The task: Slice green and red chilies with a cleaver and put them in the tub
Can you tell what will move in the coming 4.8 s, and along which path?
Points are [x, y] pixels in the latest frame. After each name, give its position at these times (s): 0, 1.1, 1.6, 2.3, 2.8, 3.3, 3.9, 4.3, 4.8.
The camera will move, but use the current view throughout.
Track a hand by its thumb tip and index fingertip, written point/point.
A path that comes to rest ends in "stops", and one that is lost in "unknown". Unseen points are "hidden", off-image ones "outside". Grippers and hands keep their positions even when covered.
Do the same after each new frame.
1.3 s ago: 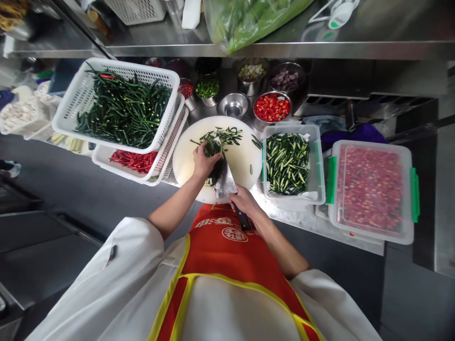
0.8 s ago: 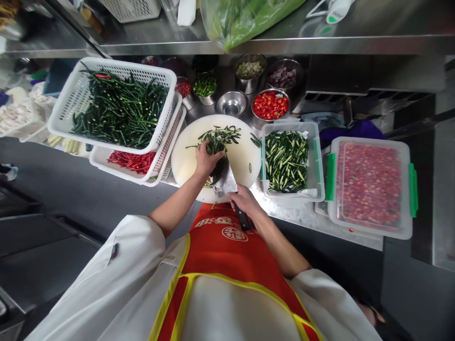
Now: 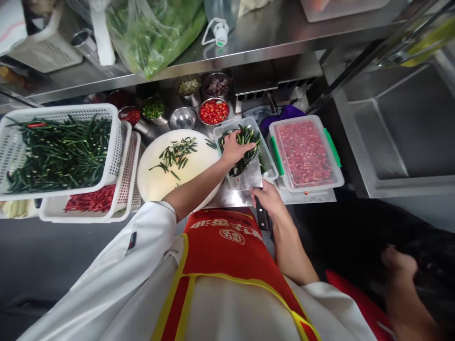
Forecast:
steel cleaver with black handle: [252, 176] [270, 168] [252, 170] [269, 173] [272, 168] [263, 167] [257, 159] [229, 166] [217, 160]
left hand: [253, 145]/[241, 132] [227, 205]/[230, 206] [228, 206]/[228, 204] [248, 157]/[244, 145] [257, 176]/[261, 175] [212, 174]/[216, 174] [214, 151]/[217, 148] [192, 156]/[196, 157] [199, 148]/[196, 142]
right hand: [250, 189]/[253, 189] [273, 195]/[275, 199] [257, 205]/[254, 183] [266, 199]/[269, 177] [268, 198]/[274, 179] [261, 197]/[266, 179] [258, 193]/[263, 174] [237, 193]/[237, 173] [225, 179]/[229, 170]

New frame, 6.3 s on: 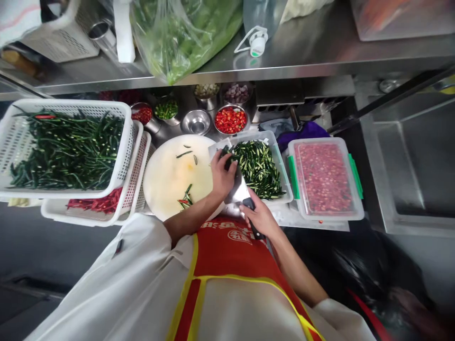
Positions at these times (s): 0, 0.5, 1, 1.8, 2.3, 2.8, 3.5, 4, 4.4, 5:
steel cleaver with black handle: [238, 188] [264, 176] [266, 169] [280, 160] [285, 168] [274, 169] [224, 184] [210, 198] [208, 202] [300, 164]
bunch of sliced green chilies: [229, 161] [254, 158] hidden hidden hidden hidden hidden hidden hidden hidden
small bunch of green and red chili pieces: [186, 199] [186, 199] [186, 199] [186, 199] [186, 199] [186, 199] [184, 198] [186, 196] [191, 187] [260, 142]
left hand: [234, 161]/[231, 155] [254, 150]/[255, 145] [242, 161]/[243, 157] [240, 155]/[242, 149] [237, 147]/[240, 147] [222, 139]/[224, 139] [188, 193]/[194, 191] [189, 194]/[186, 187] [192, 183]/[192, 180] [263, 135]/[265, 137]
right hand: [240, 206]/[246, 188] [265, 194]/[272, 178] [275, 196]/[279, 179] [293, 192]/[294, 173] [293, 200]/[301, 186] [282, 202]/[291, 186] [234, 208]/[239, 192] [224, 220]/[225, 202] [220, 225]/[219, 206] [297, 201]/[304, 185]

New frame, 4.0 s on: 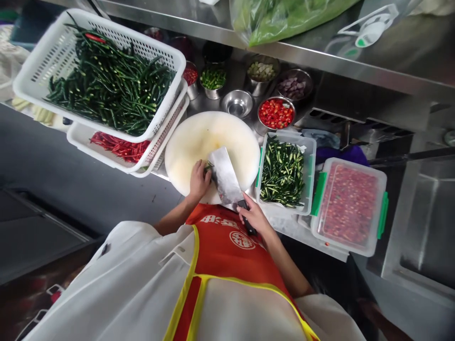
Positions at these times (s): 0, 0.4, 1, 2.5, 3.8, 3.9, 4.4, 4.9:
steel cleaver with black handle: [227, 182] [225, 185] [340, 181] [301, 202] [212, 171] [213, 171] [216, 166] [217, 166]
small bunch of green and red chili pieces: [210, 171] [242, 163] [320, 145] hidden hidden hidden hidden hidden
handful of whole green chilies with one red chili: [95, 44] [95, 44] [95, 44] [95, 44] [95, 44] [95, 44] [104, 54] [112, 63]
left hand: [209, 171]/[207, 163] [216, 161]/[216, 158] [308, 140]/[308, 143] [285, 159]/[292, 154] unknown
right hand: [237, 208]/[240, 191] [232, 210]/[233, 193] [323, 215]/[334, 203] [288, 226]/[311, 217] [206, 193]/[219, 183] [206, 191]/[220, 183] [208, 186]/[224, 180] [209, 187]/[225, 179]

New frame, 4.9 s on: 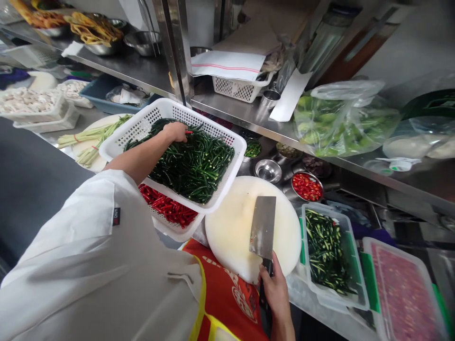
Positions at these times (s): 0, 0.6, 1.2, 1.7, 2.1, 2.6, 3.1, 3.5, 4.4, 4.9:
steel cleaver with black handle: [263, 235] [264, 237] [294, 261] [301, 266] [298, 261] [298, 261] [300, 255] [298, 253] hidden hidden
handful of whole green chilies with one red chili: [183, 134] [186, 134] [249, 209] [251, 212] stops
left hand: [187, 143]/[185, 133] [197, 148]/[196, 140] [247, 214]/[249, 204] [245, 220]/[247, 204] [241, 218]/[241, 210] [249, 231]/[243, 214] [252, 233]/[247, 217] [250, 233]/[250, 219] unknown
right hand: [262, 263]/[271, 251] [263, 265]/[270, 250] [297, 300]/[301, 280] [315, 312]/[308, 281] [310, 307]/[304, 278] [311, 302]/[307, 276] [302, 302]/[306, 280] [296, 300]/[302, 281] unknown

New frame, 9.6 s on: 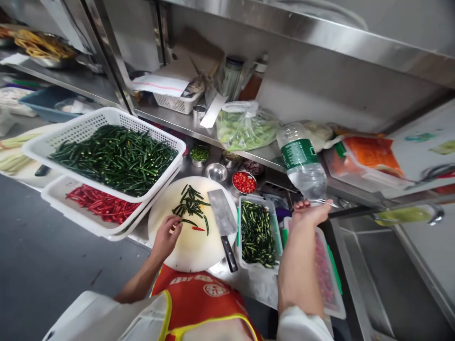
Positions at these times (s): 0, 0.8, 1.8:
clear water bottle with green label and white handle: [301, 161] [248, 216] [177, 279]
left hand: [183, 224]/[184, 221] [168, 208]/[168, 205] [246, 227]/[251, 222]
right hand: [331, 200]/[316, 202] [294, 195]/[292, 203] [187, 296]/[184, 290]

